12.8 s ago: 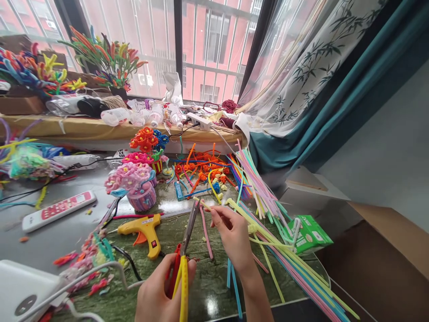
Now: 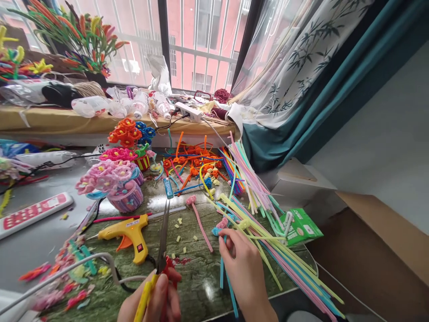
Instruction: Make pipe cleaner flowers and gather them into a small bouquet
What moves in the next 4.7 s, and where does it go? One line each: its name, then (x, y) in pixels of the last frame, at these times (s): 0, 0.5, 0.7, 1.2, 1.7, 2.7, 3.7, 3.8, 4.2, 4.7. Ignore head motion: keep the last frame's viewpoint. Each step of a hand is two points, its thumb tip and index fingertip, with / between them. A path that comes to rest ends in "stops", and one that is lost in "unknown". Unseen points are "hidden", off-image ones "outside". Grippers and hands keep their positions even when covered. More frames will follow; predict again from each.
red and yellow handled scissors: hidden (173, 226) (179, 232) (176, 234) (184, 234) (212, 165) (235, 176) stops
pale yellow pipe cleaner: (258, 238) (276, 241) (285, 244) hidden hidden hidden hidden hidden hidden hidden
right hand: (223, 238)/(217, 241) (240, 226)/(238, 226) (244, 220)/(241, 226) (276, 226)/(274, 234) (231, 240)/(226, 237) (223, 171)/(218, 175) (242, 175)/(239, 177) (242, 174)/(238, 175) (240, 176)/(238, 181) (248, 178)/(243, 177)

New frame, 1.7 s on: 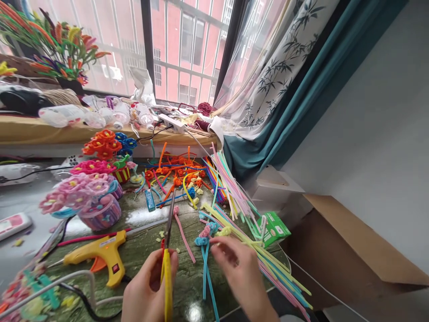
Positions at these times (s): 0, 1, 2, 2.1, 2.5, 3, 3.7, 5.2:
red and yellow handled scissors: (166, 248) (195, 176) (217, 186) (217, 186) (217, 188) stops
left hand: (179, 258)/(173, 258) (156, 268)/(165, 254) (168, 268)/(178, 255) (169, 267)/(178, 254) (168, 266)/(178, 255) (169, 265)/(179, 255) (169, 264)/(182, 256) (155, 231)/(158, 237)
right hand: (212, 248)/(208, 246) (206, 181)/(201, 185) (224, 184)/(221, 186) (224, 183)/(220, 185) (222, 186)/(221, 190) (229, 187)/(225, 186) (219, 208)/(216, 210) (199, 228)/(194, 227)

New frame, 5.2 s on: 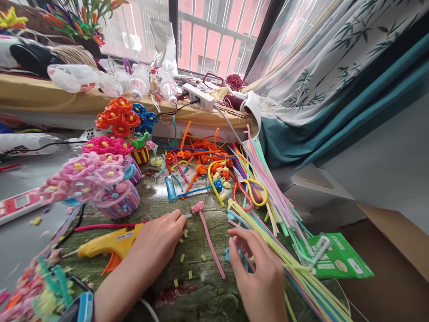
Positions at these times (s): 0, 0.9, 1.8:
pink pipe cleaner flower with blue stem: hidden (243, 236) (206, 244)
left hand: (176, 229)/(179, 235) (177, 227)/(178, 236) (134, 261)/(115, 272)
right hand: (237, 242)/(229, 238) (256, 254)/(252, 255) (213, 254)/(204, 263)

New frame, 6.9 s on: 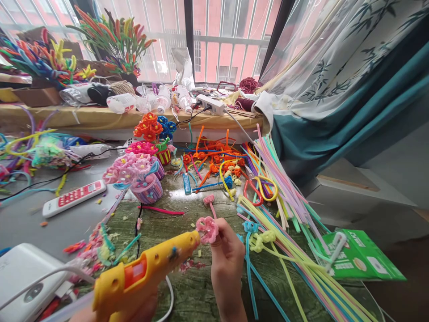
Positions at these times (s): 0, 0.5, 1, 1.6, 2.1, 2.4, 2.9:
pink pipe cleaner flower with blue stem: (207, 230) (207, 227) (238, 217) (247, 215) (241, 212) (238, 213) (228, 214)
yellow hot glue gun: hidden hidden hidden (122, 228) (135, 221) stops
right hand: (210, 229)/(200, 236) (213, 228)/(203, 233) (239, 227)/(231, 235) (249, 225)/(239, 233) (243, 223)/(236, 231) (239, 223)/(232, 230) (234, 223)/(225, 231)

